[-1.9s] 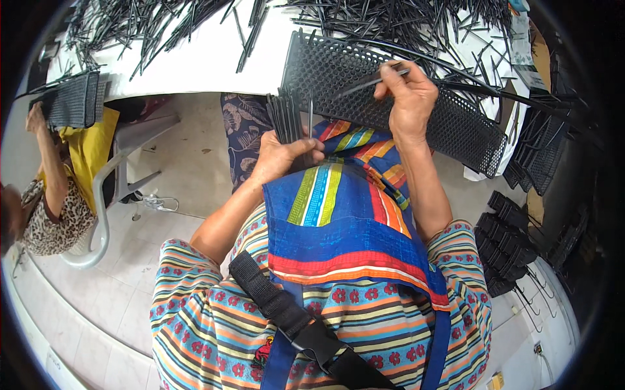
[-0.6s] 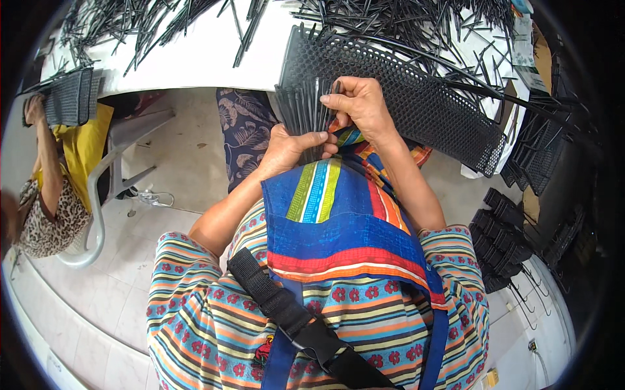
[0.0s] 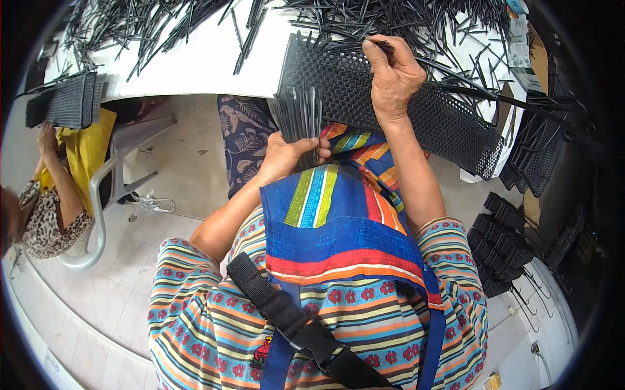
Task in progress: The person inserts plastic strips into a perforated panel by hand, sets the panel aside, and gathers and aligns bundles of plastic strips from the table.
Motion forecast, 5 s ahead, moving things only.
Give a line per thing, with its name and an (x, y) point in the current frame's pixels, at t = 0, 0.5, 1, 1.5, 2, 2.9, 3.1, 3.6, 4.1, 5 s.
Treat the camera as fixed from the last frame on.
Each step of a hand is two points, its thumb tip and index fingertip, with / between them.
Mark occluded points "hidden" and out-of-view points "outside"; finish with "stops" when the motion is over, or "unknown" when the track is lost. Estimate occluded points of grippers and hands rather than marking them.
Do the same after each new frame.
bundle of black plastic strips: (300, 119) (305, 118) (310, 120) (302, 117) (308, 122) stops
few black plastic strips: hidden hidden hidden hidden hidden hidden hidden (341, 122) (347, 125) (380, 56)
left hand: (317, 139)/(321, 137) (320, 142)/(325, 137) (329, 149)/(330, 139) (324, 139)/(326, 132) (323, 147)/(329, 149) (323, 142)/(328, 141) (323, 141)/(329, 143) (328, 147)/(333, 143) stops
right hand: (365, 43)/(368, 41) (329, 41)/(332, 35) (329, 106)/(337, 112) (388, 51)/(393, 49) (381, 49)/(384, 47) (344, 47)/(347, 42) (351, 61)/(360, 50) (344, 99)/(347, 106) (358, 94)/(356, 97) (393, 54)/(395, 52)

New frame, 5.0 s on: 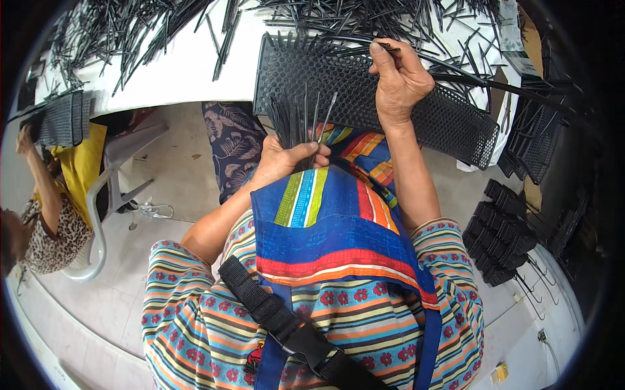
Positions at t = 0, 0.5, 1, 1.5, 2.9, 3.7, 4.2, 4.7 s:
bundle of black plastic strips: (294, 123) (301, 123) (304, 122) (296, 119) (306, 121) (309, 124) (307, 122) (316, 124)
few black plastic strips: (359, 49) (360, 52) (341, 42) hidden hidden hidden hidden hidden
left hand: (315, 146)/(319, 138) (319, 150)/(324, 142) (318, 150)/(324, 140) (316, 144)/(321, 134) (319, 145)/(324, 143) (325, 144)/(330, 141) (322, 142)/(326, 140) (326, 147)/(331, 144)
right hand: (372, 45)/(375, 43) (371, 47)/(375, 44) (345, 45)/(347, 41) (354, 67)/(358, 72) (363, 49)/(366, 43) (333, 105)/(335, 104) (395, 62)/(400, 61) (385, 57)/(388, 55)

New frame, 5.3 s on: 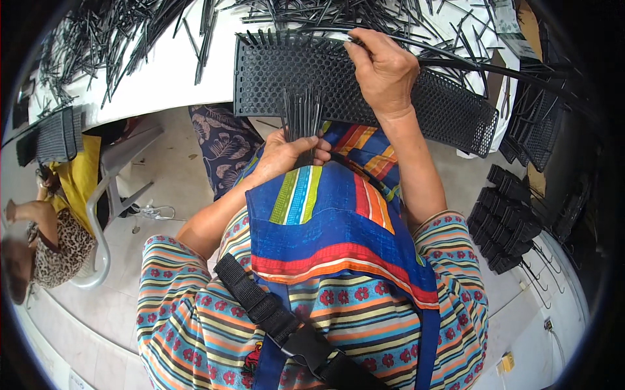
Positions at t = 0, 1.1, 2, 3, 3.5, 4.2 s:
right hand: (353, 42)/(357, 32) (384, 79)/(382, 78) (359, 51)/(364, 44) (400, 74)/(402, 74) (385, 59)/(391, 56) (380, 70)/(383, 67)

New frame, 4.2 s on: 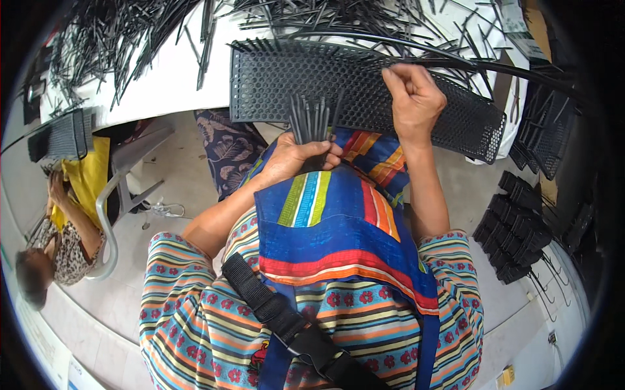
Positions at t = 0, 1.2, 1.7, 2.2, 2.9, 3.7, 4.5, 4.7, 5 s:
few black plastic strips: hidden hidden hidden hidden hidden (338, 137) (425, 89) (418, 68) (414, 65)
left hand: (328, 145)/(331, 140) (323, 143)/(328, 142) (323, 143)/(329, 145) (325, 139)/(331, 138) (321, 141)/(328, 140) (327, 141)/(333, 137) (314, 134)/(320, 133) (325, 136)/(332, 134) (320, 137)/(329, 130)
right hand: (388, 72)/(391, 70) (412, 66)/(418, 65) (387, 58)/(393, 51) (393, 66)/(397, 61) (393, 59)/(397, 54) (338, 123)/(344, 129) (442, 87)/(444, 85) (427, 67)/(432, 67) (422, 64)/(426, 62)

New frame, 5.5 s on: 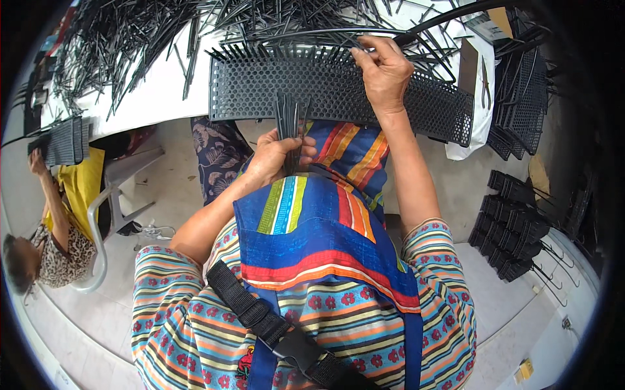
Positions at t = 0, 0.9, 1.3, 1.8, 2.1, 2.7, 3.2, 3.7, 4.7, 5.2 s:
bundle of black plastic strips: (290, 122) (282, 118) (304, 128) (274, 129) (280, 126) (275, 122) (273, 125) (285, 132) (273, 131) (268, 128)
left hand: (299, 139)/(303, 132) (294, 134)/(302, 133) (306, 155)/(317, 150) (286, 139)/(293, 140) (289, 138)/(300, 139) (285, 132)/(299, 137) (288, 134)/(302, 134) (295, 161)/(310, 148) (290, 147)/(296, 141) (288, 140)/(291, 136)
right hand: (357, 50)/(360, 42) (320, 112)/(321, 117) (305, 71)/(313, 77) (323, 77)/(319, 79) (296, 110)/(298, 113) (294, 111)/(300, 117) (293, 108)/(298, 108) (274, 88)/(265, 79) (292, 115)/(296, 116) (290, 112)/(292, 112)

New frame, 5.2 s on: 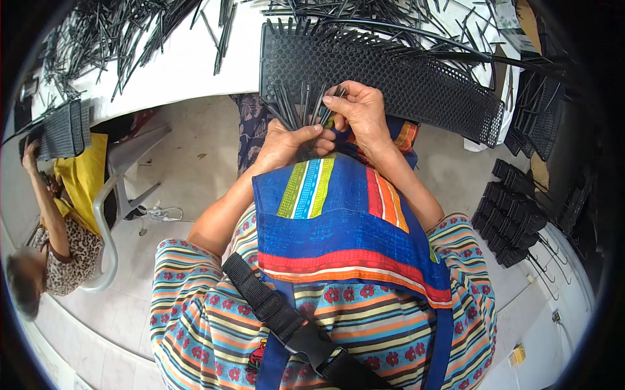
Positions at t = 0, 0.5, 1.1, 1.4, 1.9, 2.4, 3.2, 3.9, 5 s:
bundle of black plastic strips: (299, 113) (292, 114) (285, 112) (285, 112) (286, 110) (286, 110) (296, 110) (283, 111) (282, 109)
few black plastic strips: (328, 112) (322, 123) (337, 101) (321, 42) (300, 29) (277, 25) hidden hidden hidden
few black plastic strips: hidden hidden hidden hidden hidden hidden (315, 111) (315, 117) (328, 40)
left hand: (321, 127)/(324, 122) (319, 135)/(321, 128) (304, 124)/(311, 129) (299, 122)/(309, 123) (301, 123)/(309, 118) (303, 124)/(309, 121) (315, 126)/(321, 122) (306, 120)/(311, 115) (298, 122)/(308, 122)
right hand: (325, 98)/(326, 97) (323, 106)/(317, 100) (353, 77)/(349, 77) (339, 35)/(339, 30) (317, 26)/(316, 20) (277, 22)/(276, 17) (305, 98)/(310, 100) (307, 96)/(313, 100) (340, 35)/(345, 29)

